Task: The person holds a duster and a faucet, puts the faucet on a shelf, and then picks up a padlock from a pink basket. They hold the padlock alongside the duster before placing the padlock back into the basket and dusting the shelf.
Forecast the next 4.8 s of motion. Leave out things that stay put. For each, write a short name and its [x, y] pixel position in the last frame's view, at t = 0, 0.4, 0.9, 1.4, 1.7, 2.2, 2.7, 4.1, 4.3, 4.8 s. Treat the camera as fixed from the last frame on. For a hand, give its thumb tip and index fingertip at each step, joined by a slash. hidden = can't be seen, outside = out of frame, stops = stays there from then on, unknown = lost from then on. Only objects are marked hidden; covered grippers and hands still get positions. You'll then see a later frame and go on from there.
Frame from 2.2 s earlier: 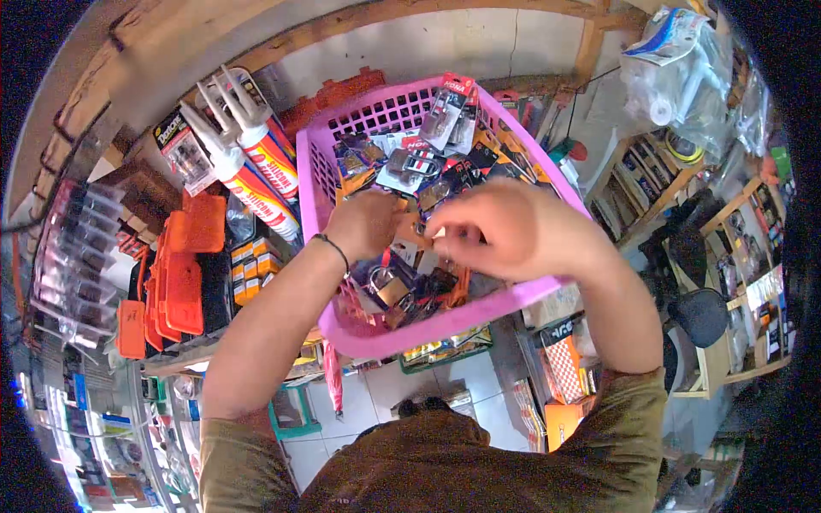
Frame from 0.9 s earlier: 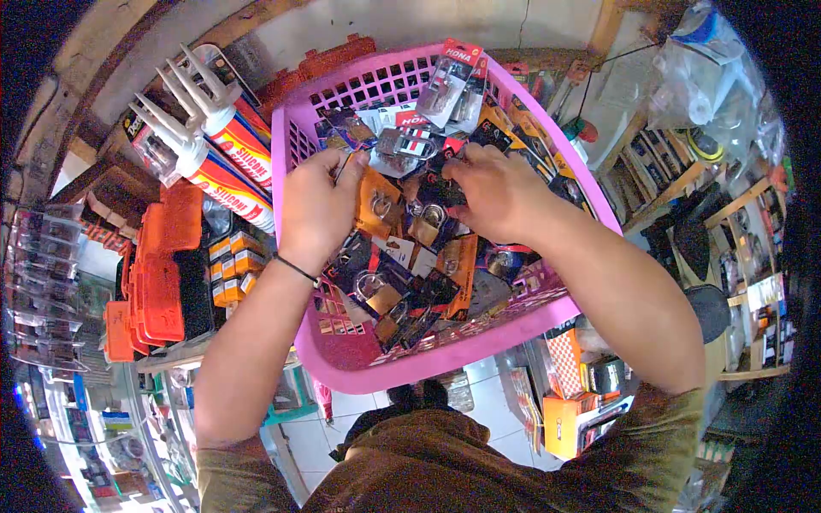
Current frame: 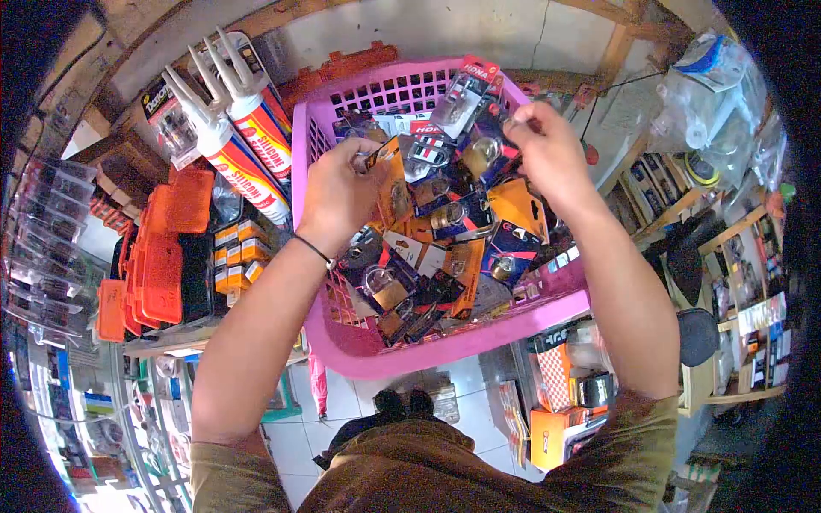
brass padlock in dark blue pack: [486, 151] [488, 162] [516, 147] [582, 108] outside [267, 477] [260, 476] [219, 431] [205, 452] hidden
padlock in orange pack: [391, 186] [397, 177] [394, 184] [392, 206] stops
black feather duster with pink handle: [317, 378] [317, 378] [317, 378] [317, 378] [317, 378] [317, 378] [244, 362] [300, 404] [269, 419] [274, 438]
left hand: [382, 168]/[380, 155] [380, 158]/[378, 151] [366, 156]/[373, 149] [330, 172]/[339, 160] [206, 495]/[274, 449] [232, 463]/[274, 457] [226, 466]/[262, 450] [180, 430]/[205, 397] [175, 452]/[190, 416] [180, 438]/[200, 402]
right hand: [506, 127]/[513, 129] [509, 128]/[513, 130] [540, 112]/[545, 110] [625, 95]/[625, 93] [285, 507]/[286, 488] [341, 405]/[346, 398] [327, 383]/[336, 401] [412, 448]/[413, 434] [392, 451]/[397, 435] [401, 455]/[398, 440]

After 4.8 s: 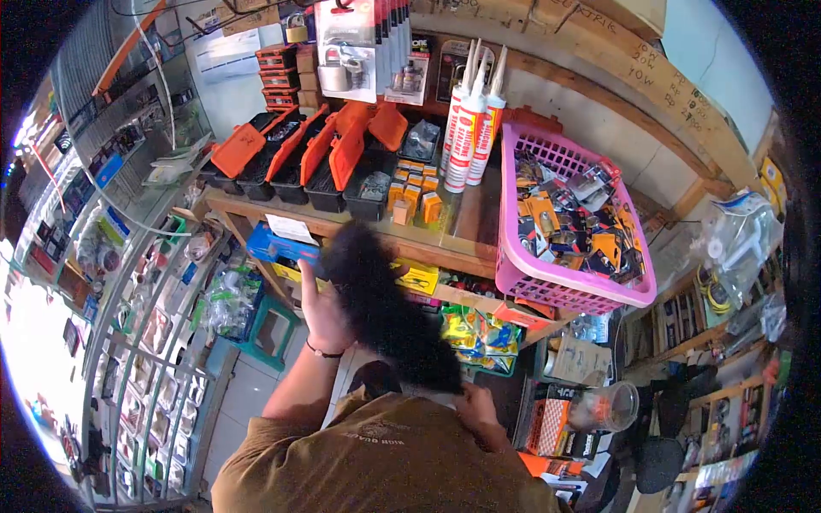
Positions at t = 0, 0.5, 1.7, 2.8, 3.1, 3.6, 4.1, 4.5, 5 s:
brass padlock in dark blue pack: hidden hidden [337, 279] [294, 288] [281, 291] [251, 285] [266, 271] [274, 254] [267, 261]
black feather duster with pink handle: [389, 314] [378, 328] [395, 305] [371, 335] [354, 345] [346, 297] [362, 282] [324, 329] [333, 324]
left hand: [305, 259]/[370, 239] [306, 266]/[357, 245] [291, 257]/[352, 233] [261, 281]/[336, 253] [238, 283]/[305, 250] [214, 274]/[264, 242] [223, 264]/[272, 234] [231, 249]/[288, 219] [237, 261]/[291, 237]
right hand: [452, 399]/[453, 387] [450, 400]/[455, 391] [451, 399]/[453, 392] [445, 406]/[448, 402] [434, 404]/[438, 401] [409, 395]/[418, 388] [417, 389]/[423, 383] [419, 393]/[424, 385] [408, 398]/[418, 395]

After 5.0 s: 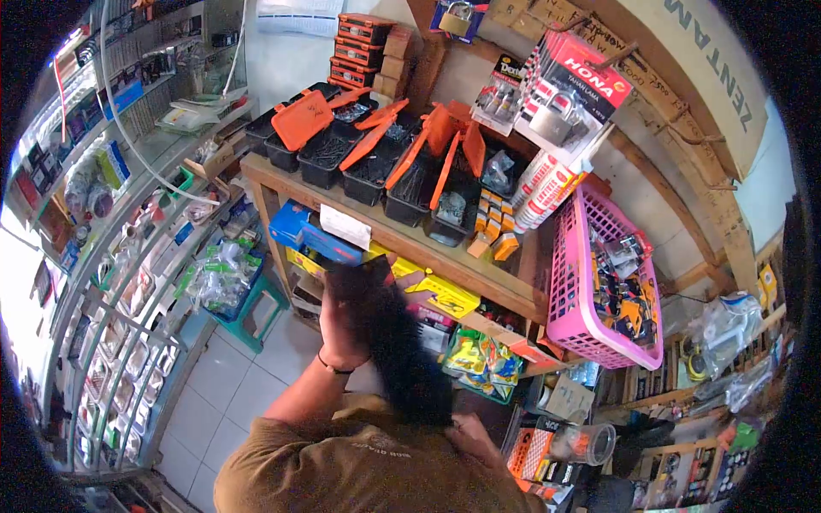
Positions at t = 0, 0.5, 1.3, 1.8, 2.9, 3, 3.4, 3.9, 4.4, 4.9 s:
brass padlock in dark blue pack: [361, 280] [357, 290] [337, 292] [338, 297] [359, 301] [361, 302] [358, 310] [362, 313] [358, 309] [350, 304]
black feather duster with pink handle: [395, 349] [419, 327] [407, 326] [415, 327] [403, 350] [384, 366] [417, 349] [417, 348] [414, 347] [415, 338]
left hand: [320, 271]/[393, 257] [318, 264]/[379, 250] [295, 271]/[356, 251] [291, 279]/[355, 261] [302, 285]/[369, 269] [307, 286]/[375, 271] [310, 284]/[374, 271] [323, 284]/[384, 272] [319, 283]/[377, 271] [323, 276]/[366, 265]
right hand: [446, 424]/[452, 420] [448, 414]/[454, 410] [445, 411]/[447, 404] [442, 419]/[445, 414] [446, 434]/[454, 431] [447, 438]/[453, 434] [450, 434]/[458, 432] [450, 439]/[453, 435] [443, 436]/[449, 433] [446, 427]/[449, 425]

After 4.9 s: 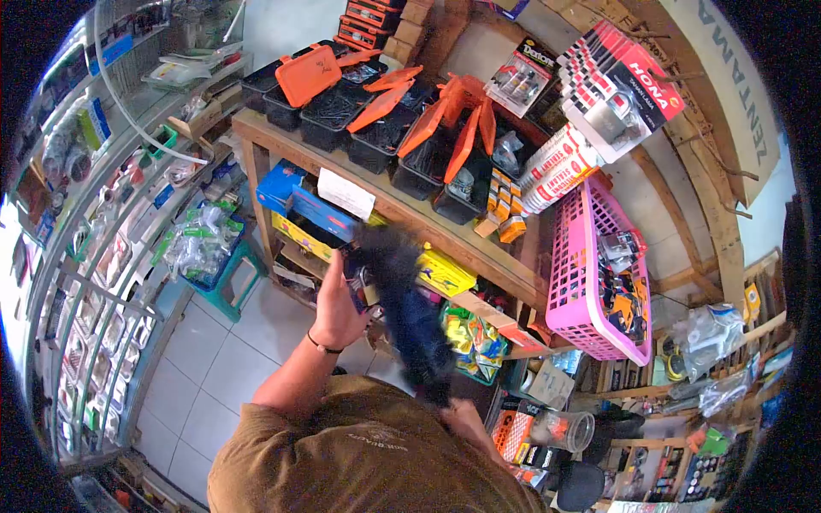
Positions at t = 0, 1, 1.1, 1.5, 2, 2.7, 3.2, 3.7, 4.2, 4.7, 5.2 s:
brass padlock in dark blue pack: [357, 282] [391, 308] [394, 311] [409, 322] [449, 315] [493, 296] [528, 301] [529, 292] [494, 322] [495, 327] [503, 326]
black feather duster with pink handle: [410, 317] [383, 344] [395, 330] [412, 326] [434, 327] [436, 352] [444, 345] [450, 339] [452, 334] [462, 332] [470, 327]
left hand: [329, 249]/[376, 239] [340, 275]/[374, 257] [354, 276]/[385, 259] [369, 287]/[433, 261] [409, 284]/[478, 254] [469, 271]/[512, 261] [507, 278]/[542, 270] [505, 279]/[541, 271] [498, 288]/[531, 274] stops
right hand: [441, 411]/[443, 408] [450, 413]/[450, 410] [456, 411]/[457, 408] [457, 411]/[456, 408] [467, 413]/[468, 412] [487, 424]/[480, 427] [488, 418]/[485, 417] [485, 419]/[484, 420] [479, 426]/[475, 420] stops

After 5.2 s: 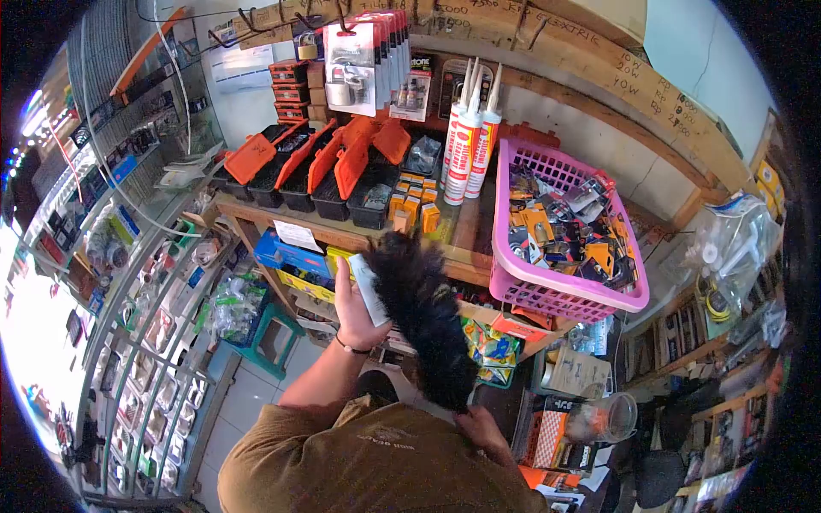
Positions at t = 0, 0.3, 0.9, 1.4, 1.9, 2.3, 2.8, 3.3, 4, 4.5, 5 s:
brass padlock in dark blue pack: [368, 289] [368, 289] [380, 267] [391, 268] [401, 269] [410, 270] [406, 275] [413, 273] [398, 278] [404, 274] [390, 277]
black feather duster with pink handle: [426, 321] [418, 322] [393, 342] [412, 332] [428, 325] [412, 337] [403, 342] [409, 346] [445, 315] [450, 312] [439, 318]
left hand: [338, 255]/[394, 238] [343, 253]/[394, 235] [344, 254]/[397, 241] [345, 257]/[397, 240] [360, 253]/[415, 238] [360, 255]/[422, 244] [359, 246]/[426, 237] [369, 248]/[434, 237] [368, 243]/[425, 233] [379, 237]/[434, 228] [369, 241]/[429, 232]
right hand: [460, 418]/[458, 416] [461, 414]/[461, 414] [461, 416]/[463, 414] [465, 420]/[465, 415] [464, 424]/[467, 424] [468, 425]/[471, 427] [466, 425]/[465, 424] [467, 430]/[467, 437] [466, 420]/[466, 422] stops

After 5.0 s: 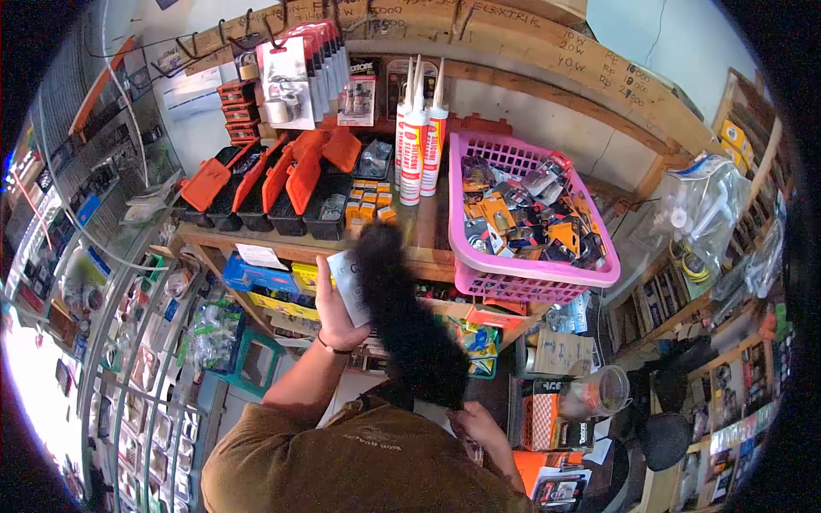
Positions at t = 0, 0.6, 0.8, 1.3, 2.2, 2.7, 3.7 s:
brass padlock in dark blue pack: [349, 287] [302, 304] [271, 320] [265, 313] [281, 328] [273, 319] [170, 70]
black feather duster with pink handle: [408, 321] [381, 253] [375, 207] [371, 180] stops
left hand: [323, 255]/[382, 237] [279, 278]/[298, 270] [257, 299]/[267, 288] [262, 312]/[259, 306] [275, 323]/[274, 321] [266, 314]/[265, 313] [163, 55]/[174, 49]
right hand: [446, 418]/[450, 422] [412, 357]/[418, 376] [390, 280]/[393, 294] [362, 215]/[370, 222] [390, 228]/[405, 205] [383, 228]/[390, 203] [174, 113]/[161, 49]

